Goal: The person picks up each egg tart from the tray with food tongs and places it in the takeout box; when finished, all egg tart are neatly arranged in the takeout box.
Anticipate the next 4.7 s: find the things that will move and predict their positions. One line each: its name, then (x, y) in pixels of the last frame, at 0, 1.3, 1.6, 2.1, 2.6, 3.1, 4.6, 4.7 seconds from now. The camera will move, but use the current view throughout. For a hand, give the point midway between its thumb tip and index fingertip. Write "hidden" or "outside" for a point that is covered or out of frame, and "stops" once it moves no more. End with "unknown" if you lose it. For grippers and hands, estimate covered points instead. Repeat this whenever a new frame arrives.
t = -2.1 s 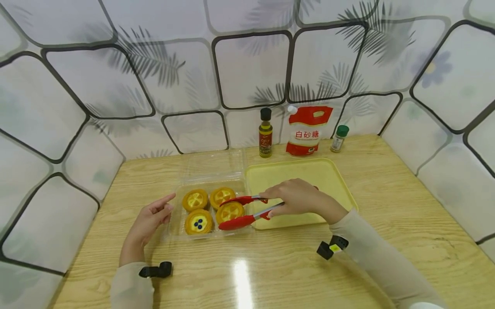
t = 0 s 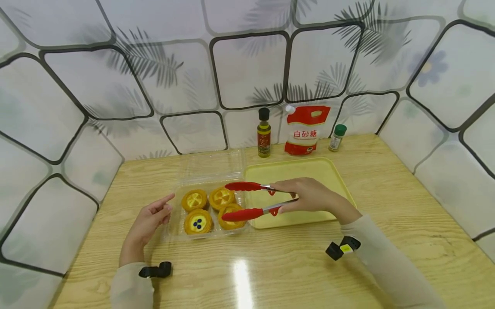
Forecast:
red food tongs: (267, 200) (339, 184) (357, 180) (371, 180) (373, 181) (373, 182) (373, 186) (373, 186)
right hand: (274, 199) (347, 187) (362, 184) (372, 188) (372, 188) (376, 183) (259, 165) (254, 164)

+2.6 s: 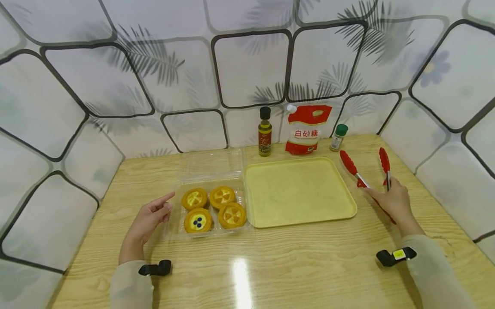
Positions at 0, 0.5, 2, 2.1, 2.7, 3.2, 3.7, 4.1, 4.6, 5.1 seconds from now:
left hand: (173, 198) (173, 198) (173, 197) (174, 197) (173, 198) (172, 200) (172, 200) (157, 202) (162, 219) (163, 220)
right hand: (373, 188) (377, 184) (259, 164) (255, 163) (243, 163) (242, 162) (245, 173) (246, 180) (248, 188) (246, 210)

